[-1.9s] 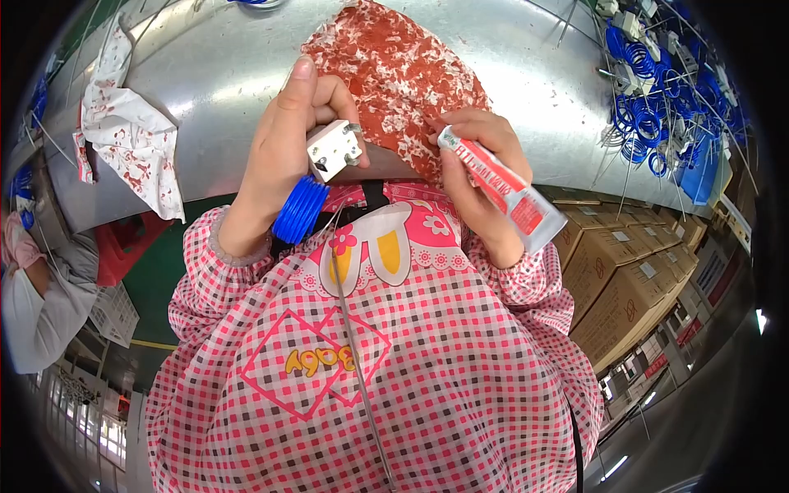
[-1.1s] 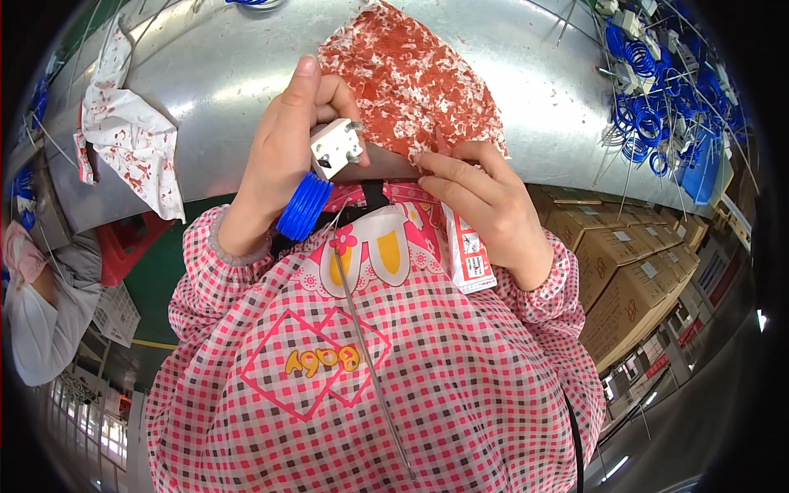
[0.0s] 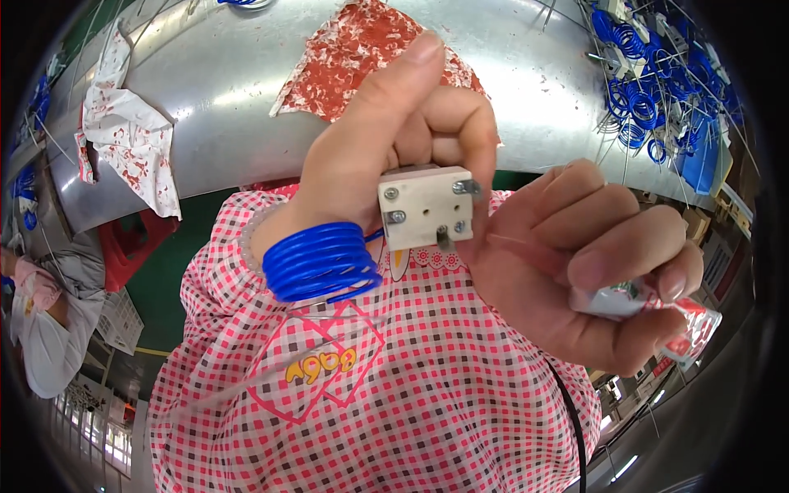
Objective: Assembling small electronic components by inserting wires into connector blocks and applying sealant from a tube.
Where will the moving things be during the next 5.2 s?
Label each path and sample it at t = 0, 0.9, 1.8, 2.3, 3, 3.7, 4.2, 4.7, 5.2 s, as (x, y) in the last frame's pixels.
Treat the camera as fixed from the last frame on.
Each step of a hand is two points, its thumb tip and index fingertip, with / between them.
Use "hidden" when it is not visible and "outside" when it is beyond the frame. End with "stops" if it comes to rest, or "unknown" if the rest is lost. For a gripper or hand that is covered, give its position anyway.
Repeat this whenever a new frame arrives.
red and white sealant tube: (629, 306) (608, 335) (573, 355) (582, 353) (596, 308) (666, 266) (649, 297) (653, 209) (648, 200)
white connector block with blue coil: (413, 216) (430, 229) (431, 234) (425, 240) (423, 240) (459, 178) (642, 4) hidden hidden
left hand: (406, 21)/(471, 173) (446, 20)/(492, 195) (442, 35)/(490, 197) (455, 37)/(492, 203) (460, 36)/(497, 211) (493, 15)/(530, 172) outside outside unknown
right hand: (671, 339)/(686, 283) (661, 387)/(669, 325) (616, 439)/(607, 357) (632, 426)/(620, 350) (650, 406)/(601, 326) (682, 322)/(687, 278) (663, 288)/(662, 275) (652, 186)/(633, 166) (652, 167)/(640, 153)

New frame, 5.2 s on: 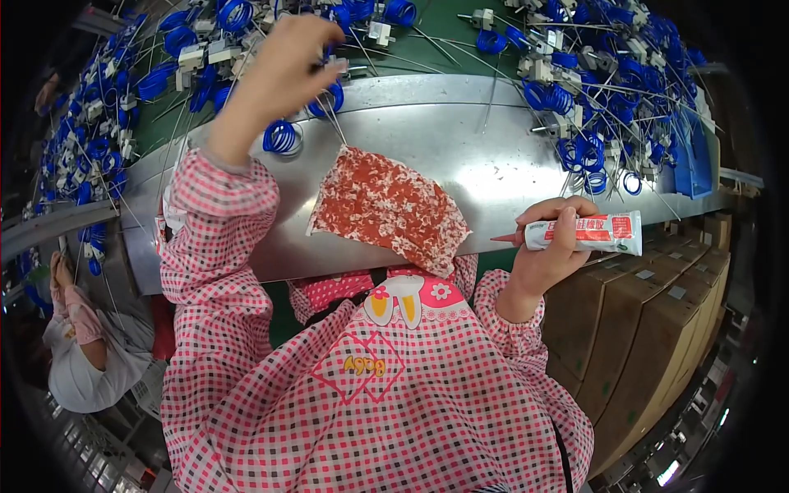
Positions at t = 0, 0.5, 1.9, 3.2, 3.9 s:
red and white sealant tube: (579, 233) (568, 221) (542, 212) (531, 325) (517, 312)
white connector block with blue coil: hidden (241, 16) (321, 172) (409, 281) (421, 281)
left hand: (334, 58)/(343, 36) (245, 28)/(235, 15) (314, 200)/(317, 166) (448, 301)/(436, 231) (456, 298)/(446, 230)
right hand: (570, 205)/(565, 199) (558, 196)/(552, 192) (547, 184)/(529, 182) (586, 332)/(563, 303) (569, 331)/(540, 295)

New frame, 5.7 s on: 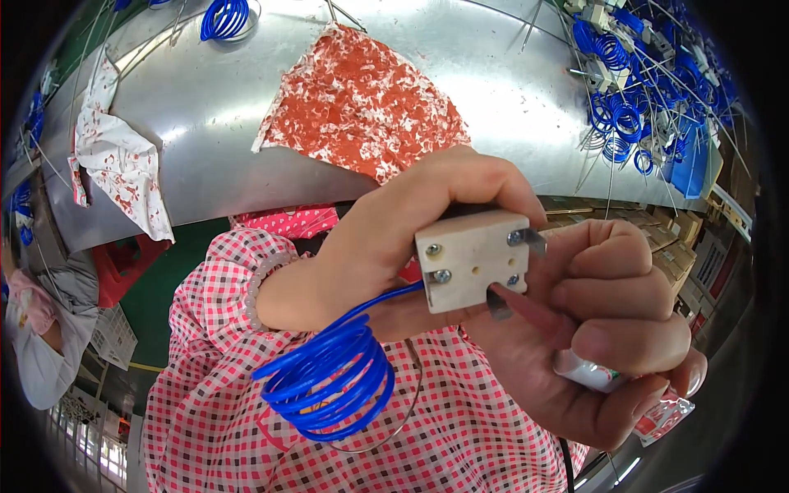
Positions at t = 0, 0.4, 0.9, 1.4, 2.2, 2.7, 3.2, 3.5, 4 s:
red and white sealant tube: (592, 370) (591, 373) (592, 379) (603, 391) (622, 378) (585, 384) (587, 373) (584, 370) (645, 334)
white connector block with blue coil: (454, 269) (456, 271) (454, 274) (455, 288) (461, 297) (456, 283) (455, 268) (444, 270) (466, 107)
left hand: (499, 302)/(512, 208) (499, 320)/(518, 212) (500, 329)/(511, 213) (494, 356)/(522, 232) (488, 372)/(526, 237) (499, 353)/(540, 252) (492, 329)/(527, 228) (471, 330)/(518, 220) (520, 153)/(502, 65)
right hand: (663, 402)/(702, 363) (658, 406)/(679, 370) (650, 408)/(635, 374) (658, 425)/(678, 384) (610, 467)/(674, 423) (565, 465)/(654, 448) (576, 449)/(630, 467) (579, 437)/(638, 458) (634, 394)/(688, 349)

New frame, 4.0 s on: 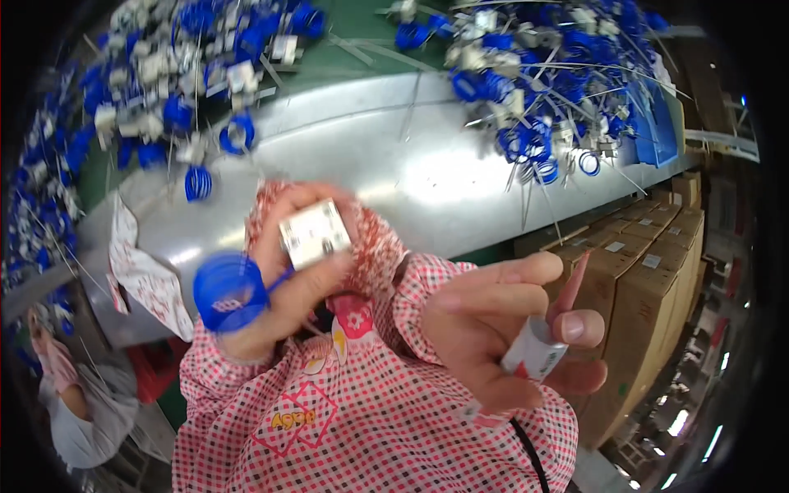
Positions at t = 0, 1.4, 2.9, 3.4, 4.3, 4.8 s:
red and white sealant tube: (530, 355) (469, 238) (407, 301) (460, 291) (450, 285) (444, 296)
left hand: (346, 256)/(335, 193) (172, 45)/(179, 26) (166, 161)/(145, 133) (165, 164)/(143, 139) (173, 160)/(148, 135) (174, 160)/(147, 136)
right hand: (545, 414)/(603, 354) (496, 207)/(462, 210) (388, 283)/(396, 277) (433, 266)/(436, 251) (417, 250)/(420, 249) (408, 261)/(410, 258)

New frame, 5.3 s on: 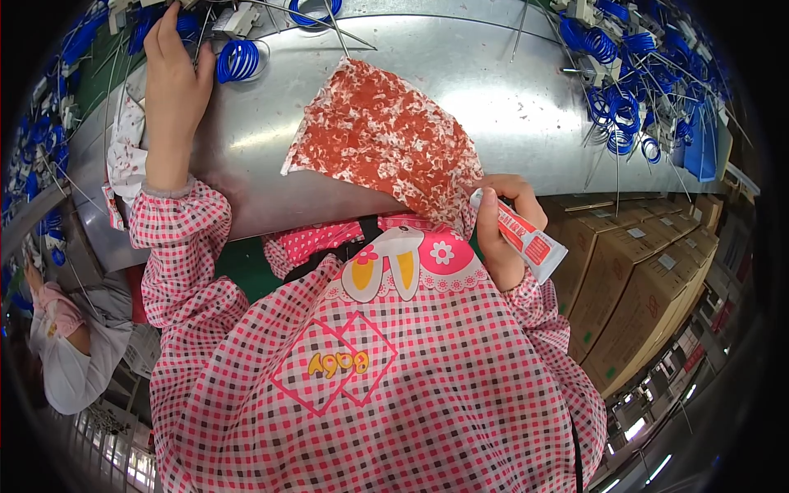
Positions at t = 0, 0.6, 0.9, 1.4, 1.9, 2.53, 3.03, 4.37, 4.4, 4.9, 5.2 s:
red and white sealant tube: (520, 235) (525, 230) (525, 206) (518, 183) (534, 137) (489, 137) (477, 140) (570, 117) (606, 125) hidden hidden
white connector block with blue coil: hidden hidden hidden hidden hidden (134, 137) (160, 96) (109, 193) (107, 212) (278, 391) (359, 426)
left hand: (217, 29)/outside (202, 38)/(180, 6) (119, 17)/(112, 18) unknown
right hand: (489, 189)/(491, 188) (498, 182)/(495, 180) (489, 164)/(490, 166) (477, 146)/(482, 155) (486, 95)/(484, 96) (449, 146)/(475, 100) (475, 102)/(490, 87) (562, 57)/(569, 34) (602, 49)/(599, 17) unknown

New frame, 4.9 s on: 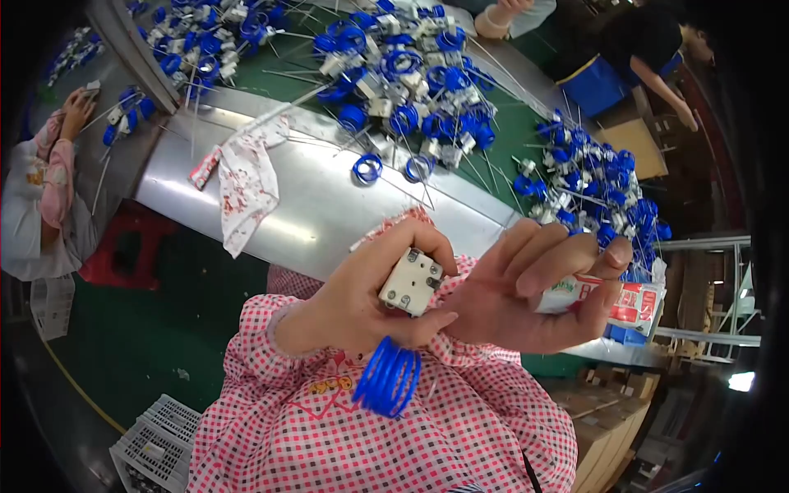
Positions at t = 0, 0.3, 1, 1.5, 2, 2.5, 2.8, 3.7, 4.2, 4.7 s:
red and white sealant tube: (592, 297) (580, 326) (560, 344) (540, 331) (539, 341) (536, 336) (518, 319) (512, 313) (536, 328) (589, 305)
white connector block with blue coil: (407, 291) (434, 331) (443, 354) (438, 354) (439, 353) (439, 350) (435, 349) (432, 346) (432, 338) (443, 288)
left hand: (444, 326)/(446, 267) (462, 358)/(467, 308) (465, 379)/(480, 337) (463, 375)/(471, 345) (462, 378)/(466, 345) (455, 378)/(467, 343) (450, 375)/(460, 340) (439, 375)/(468, 326) (451, 362)/(462, 329) (465, 313)/(479, 279)
right hand: (626, 292)/(618, 240) (612, 322)/(616, 276) (596, 355)/(588, 302) (585, 345)/(562, 287) (588, 354)/(556, 293) (580, 348)/(550, 303) (566, 319)/(533, 279) (548, 331)/(519, 295) (577, 329)/(554, 294) (602, 312)/(606, 281)

